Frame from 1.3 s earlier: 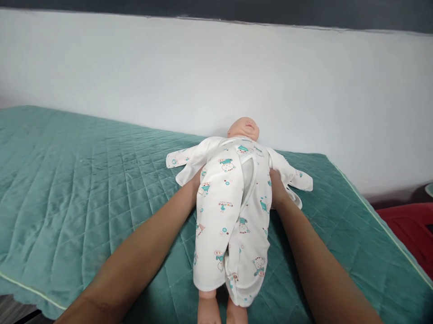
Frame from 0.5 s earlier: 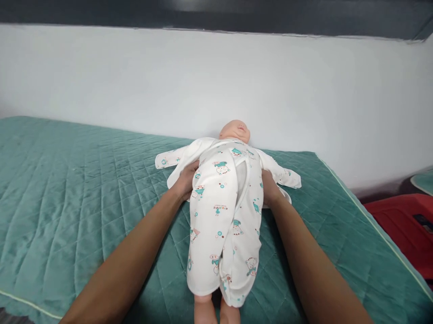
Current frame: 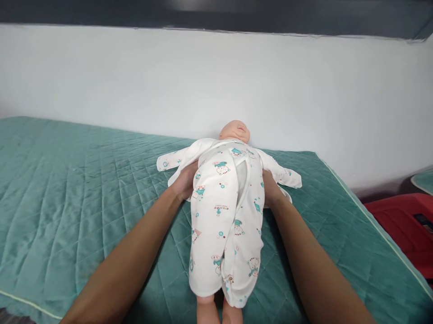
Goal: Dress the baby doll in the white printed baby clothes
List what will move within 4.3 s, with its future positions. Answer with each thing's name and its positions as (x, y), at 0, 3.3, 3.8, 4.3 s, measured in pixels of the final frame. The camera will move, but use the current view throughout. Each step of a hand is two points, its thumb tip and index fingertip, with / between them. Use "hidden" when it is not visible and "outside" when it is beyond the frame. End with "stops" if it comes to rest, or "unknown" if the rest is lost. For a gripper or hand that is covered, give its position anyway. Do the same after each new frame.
white printed baby pants: (227, 218) (227, 211) stops
right hand: (243, 170)/(247, 178) (251, 165)/(249, 167) (253, 160)/(246, 158) (249, 158)/(246, 166)

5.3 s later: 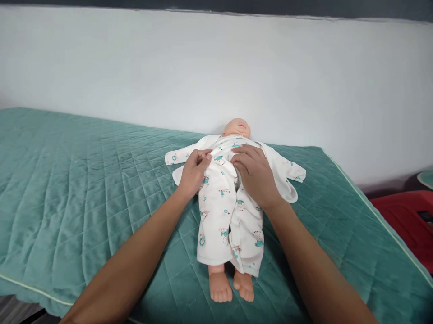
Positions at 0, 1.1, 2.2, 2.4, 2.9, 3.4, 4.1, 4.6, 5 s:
white printed baby pants: (230, 207) (230, 204) (233, 205) (234, 208) (234, 215) (234, 214) (233, 206) (235, 218) (234, 217)
left hand: (212, 156)/(206, 162) (208, 158)/(208, 157) (211, 266)/(217, 262) (215, 284)/(222, 284) (193, 290)/(200, 287) (218, 302)/(224, 282) (227, 269)/(236, 263) (229, 300)/(241, 291) (195, 307)/(203, 284)
right hand: (238, 161)/(229, 165) (242, 161)/(239, 152) (227, 268)/(225, 253) (233, 263)/(228, 263) (233, 294)/(222, 295) (271, 286)/(262, 270) (256, 286)/(255, 293) (278, 323)/(269, 320) (263, 313)/(261, 295)

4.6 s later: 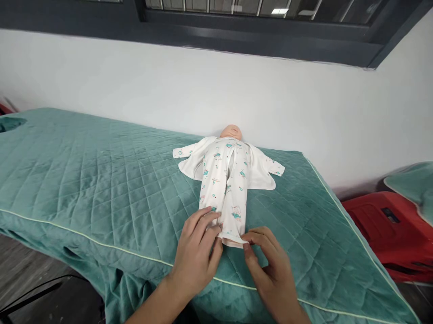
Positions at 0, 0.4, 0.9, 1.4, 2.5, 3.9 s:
left hand: (217, 236)/(225, 230) (194, 244)/(200, 227) (198, 230)/(202, 229) (191, 185)/(194, 184) (225, 139)/(220, 144) (213, 147)/(220, 142)
right hand: (246, 244)/(240, 240) (240, 248)/(239, 236) (222, 231)/(213, 230) (243, 184)/(243, 174) (239, 143)/(240, 149) (240, 144)/(235, 141)

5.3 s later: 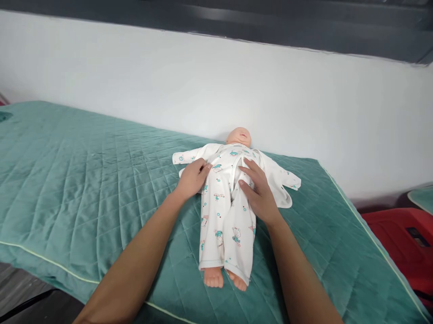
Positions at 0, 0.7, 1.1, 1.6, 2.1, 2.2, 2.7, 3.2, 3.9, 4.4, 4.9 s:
white printed baby pants: (228, 213) (229, 209) (229, 209) (228, 211) (229, 209) (229, 209) (228, 211) (228, 209) (231, 206) (236, 203) (236, 206)
left hand: (210, 165)/(205, 172) (212, 269)/(224, 256) (208, 270)/(216, 269) (195, 278)/(203, 274) (210, 274)/(218, 257) (209, 272)/(217, 261) (204, 274)/(209, 266) (189, 274)/(196, 263) (212, 207)/(217, 195) (220, 202)/(221, 197) (220, 195)/(221, 191)
right hand: (241, 181)/(238, 167) (241, 181)/(237, 168) (241, 181)/(238, 169) (241, 182)/(238, 169) (241, 182)/(238, 169) (241, 182)/(238, 169) (241, 182)/(238, 169) (252, 177)/(248, 167) (252, 209)/(246, 204) (255, 203)/(249, 199) (263, 207)/(261, 211)

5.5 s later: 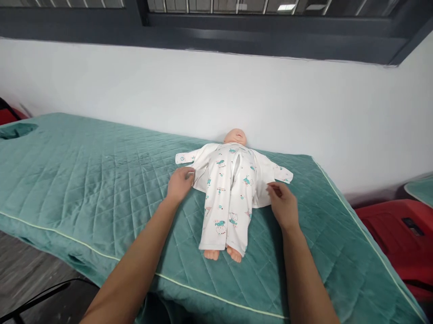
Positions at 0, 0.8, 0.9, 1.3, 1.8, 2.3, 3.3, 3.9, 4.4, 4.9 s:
white printed baby shirt: (233, 160) (231, 161) (231, 160) (233, 162) (233, 164) (234, 167) stops
left hand: (192, 175)/(195, 172) (206, 167)/(207, 171) (220, 173)/(223, 172) (230, 185)/(232, 188) (221, 147)/(223, 150) (233, 145)/(234, 147) (235, 144)/(236, 144) (237, 142)/(238, 142) (233, 146)/(237, 142) (232, 144)/(240, 143)
right hand: (270, 188)/(268, 186) (240, 185)/(246, 188) (244, 181)/(246, 185) (256, 156)/(258, 158) (251, 140)/(250, 142) (235, 147)/(240, 151) (236, 144)/(237, 145) (233, 150)/(237, 146) stops

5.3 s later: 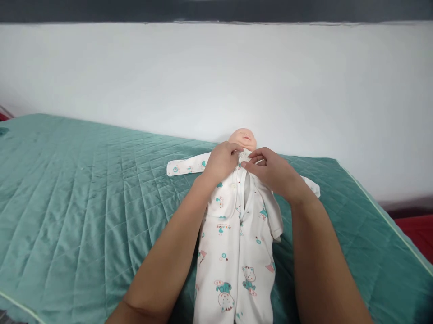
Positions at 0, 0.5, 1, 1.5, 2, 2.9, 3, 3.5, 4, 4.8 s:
left hand: (235, 152)/(244, 151) (238, 171)/(239, 170) (241, 165)/(239, 168) (248, 168)/(248, 170) (247, 169)/(243, 168) (246, 173)/(247, 163) (246, 173)/(247, 163) (243, 173)/(243, 162) (240, 173)/(245, 165) (236, 175)/(239, 168)
right hand: (242, 163)/(249, 160) (254, 173)/(255, 176) (253, 173)/(252, 173) (254, 172)/(251, 171) (244, 177)/(247, 171) (238, 181)/(245, 169) (238, 181)/(245, 169) (237, 182)/(243, 170) (237, 183)/(243, 171) (240, 182)/(242, 175)

